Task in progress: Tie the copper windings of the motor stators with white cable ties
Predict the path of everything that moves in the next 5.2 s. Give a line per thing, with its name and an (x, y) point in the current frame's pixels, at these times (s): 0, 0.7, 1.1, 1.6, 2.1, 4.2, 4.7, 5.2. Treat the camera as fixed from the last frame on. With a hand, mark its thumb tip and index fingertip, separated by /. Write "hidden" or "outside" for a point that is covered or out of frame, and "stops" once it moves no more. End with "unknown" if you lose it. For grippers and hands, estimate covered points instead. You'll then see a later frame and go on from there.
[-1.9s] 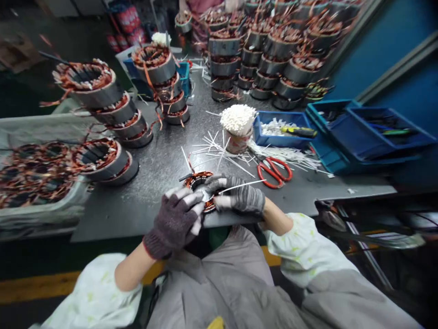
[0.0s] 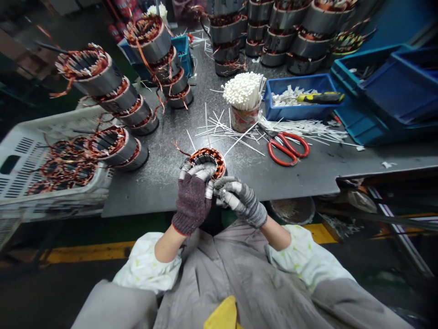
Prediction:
red-handled scissors: (283, 146) (283, 146) (283, 146) (283, 146) (283, 146) (283, 146) (276, 150) (281, 174)
white cable tie: (239, 140) (237, 141) (233, 137) (233, 136) (232, 137) (228, 132) (196, 142) hidden
white cable tie: (218, 186) (229, 198) (219, 189) (219, 179) (219, 177) (260, 153) (242, 161) (219, 154)
left hand: (210, 183)/(214, 172) (210, 180)/(212, 169) (210, 177)/(206, 166) (212, 181)/(215, 175) (213, 184)/(217, 176) (216, 191)/(219, 188) (207, 181)/(203, 169) (220, 165)/(217, 166)
right hand: (226, 197)/(223, 200) (220, 193)/(221, 194) (224, 199)/(218, 196) (221, 181)/(223, 183) (221, 180)/(221, 180) (224, 161)/(220, 168) (274, 146)/(288, 142) (265, 175)/(270, 164)

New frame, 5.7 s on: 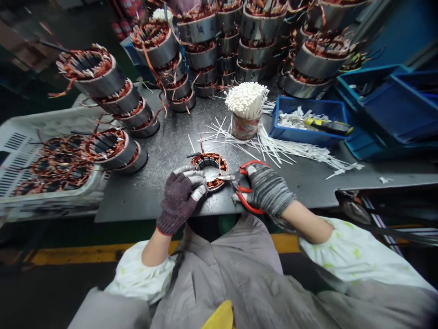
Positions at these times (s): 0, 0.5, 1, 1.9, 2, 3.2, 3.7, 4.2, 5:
copper-wound motor stator: (209, 172) (206, 172) (206, 173) (157, 175) (123, 165) hidden (105, 114) stops
copper-wound motor stator: (155, 44) (155, 44) (155, 44) (155, 44) (155, 44) (152, 47) (162, 59) (180, 105) (206, 171)
red-handled scissors: (245, 184) (248, 173) (252, 191) (289, 163) stops
left hand: (204, 186)/(205, 186) (207, 189)/(208, 187) (189, 188)/(194, 179) (176, 187)/(170, 173) (144, 178)/(136, 161) (171, 62)/(157, 55) (187, 71)/(165, 72) unknown
right hand: (234, 194)/(242, 172) (243, 176)/(252, 167) (243, 197)/(250, 186) (200, 207)/(193, 201) (183, 220)/(173, 209) (224, 170)/(216, 160) (226, 165)/(222, 152) (228, 163)/(224, 151) (242, 166)/(239, 157)

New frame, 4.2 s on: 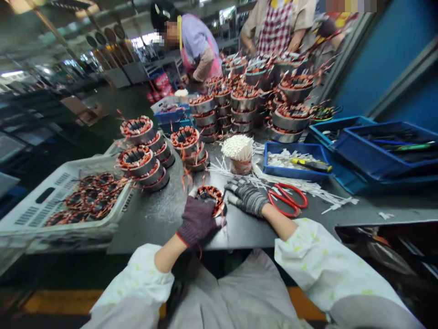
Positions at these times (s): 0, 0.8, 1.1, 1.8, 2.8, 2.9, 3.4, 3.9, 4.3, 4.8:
copper-wound motor stator: (190, 154) (208, 205) (204, 204) (206, 204) (205, 206) (204, 205) (200, 205) (202, 207) (204, 206) (211, 211)
white cable tie: hidden hidden hidden hidden (211, 209) (212, 218) (213, 220) (218, 227) (213, 220) (240, 220)
right hand: (229, 197)/(226, 186) (239, 200)/(237, 192) (205, 219)/(207, 214) (251, 143)/(253, 143) (218, 224)/(216, 224) (216, 219)/(220, 220) (215, 221)/(215, 218) (214, 224)/(211, 225) (217, 219)/(216, 231) (222, 221)/(217, 219)

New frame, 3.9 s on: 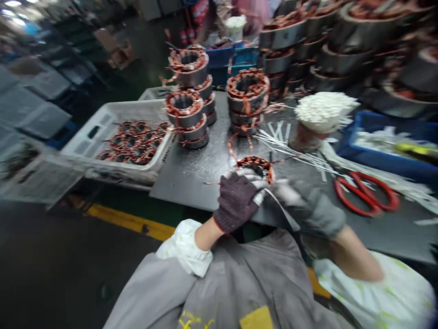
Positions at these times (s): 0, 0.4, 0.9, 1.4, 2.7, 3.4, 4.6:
copper-wound motor stator: (254, 175) (257, 175) (267, 182) (261, 181) (263, 178) stops
white cable tie: (276, 201) (273, 193) (308, 201) (306, 170) (304, 157) (304, 156) (309, 156)
white cable tie: hidden hidden hidden hidden (281, 212) (276, 200) (277, 196)
left hand: (266, 195)/(268, 186) (261, 194)/(260, 189) (259, 202)/(262, 195) (259, 205)/(265, 202) (266, 194)/(267, 190) (266, 193)/(268, 187) (270, 198)/(280, 190)
right hand: (273, 198)/(265, 197) (282, 193)/(273, 205) (281, 197)/(272, 192) (284, 182)/(275, 178) (296, 235)/(286, 239) (290, 214)/(278, 214) (282, 197)/(279, 198)

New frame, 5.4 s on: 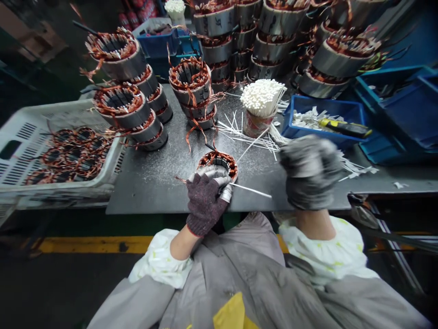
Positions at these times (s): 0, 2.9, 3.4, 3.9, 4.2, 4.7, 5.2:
copper-wound motor stator: (217, 170) hidden hidden (212, 181) (218, 174) stops
white cable tie: (252, 144) hidden hidden hidden (222, 130) stops
white cable tie: (250, 190) hidden hidden hidden (241, 145) stops
right hand: (274, 162)/(253, 159) (140, 283)/(150, 316) unknown

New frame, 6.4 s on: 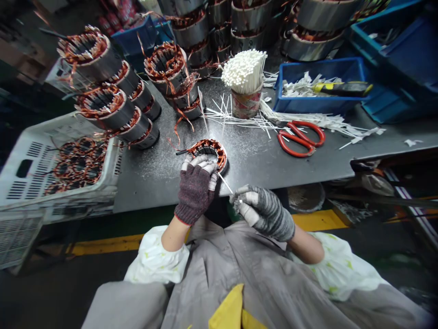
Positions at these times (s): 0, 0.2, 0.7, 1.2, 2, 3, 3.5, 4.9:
red-handled scissors: (296, 137) (296, 137) (296, 137) (296, 137) (296, 137) (298, 161) (257, 174) (254, 184)
white cable tie: (223, 123) (224, 123) (223, 121) (224, 123) (234, 122) (237, 120) (234, 121) hidden
white cable tie: (227, 185) (218, 174) (220, 170) (230, 160) (250, 139) (246, 145) hidden hidden
left hand: (214, 174)/(217, 167) (212, 173)/(210, 158) (213, 173)/(216, 166) (216, 172)/(216, 166) (212, 187)/(218, 184) (210, 172)/(211, 171) (209, 174)/(210, 172) (194, 173)/(201, 164)
right hand: (239, 200)/(232, 205) (227, 185)/(221, 187) (222, 171)/(222, 173) unknown

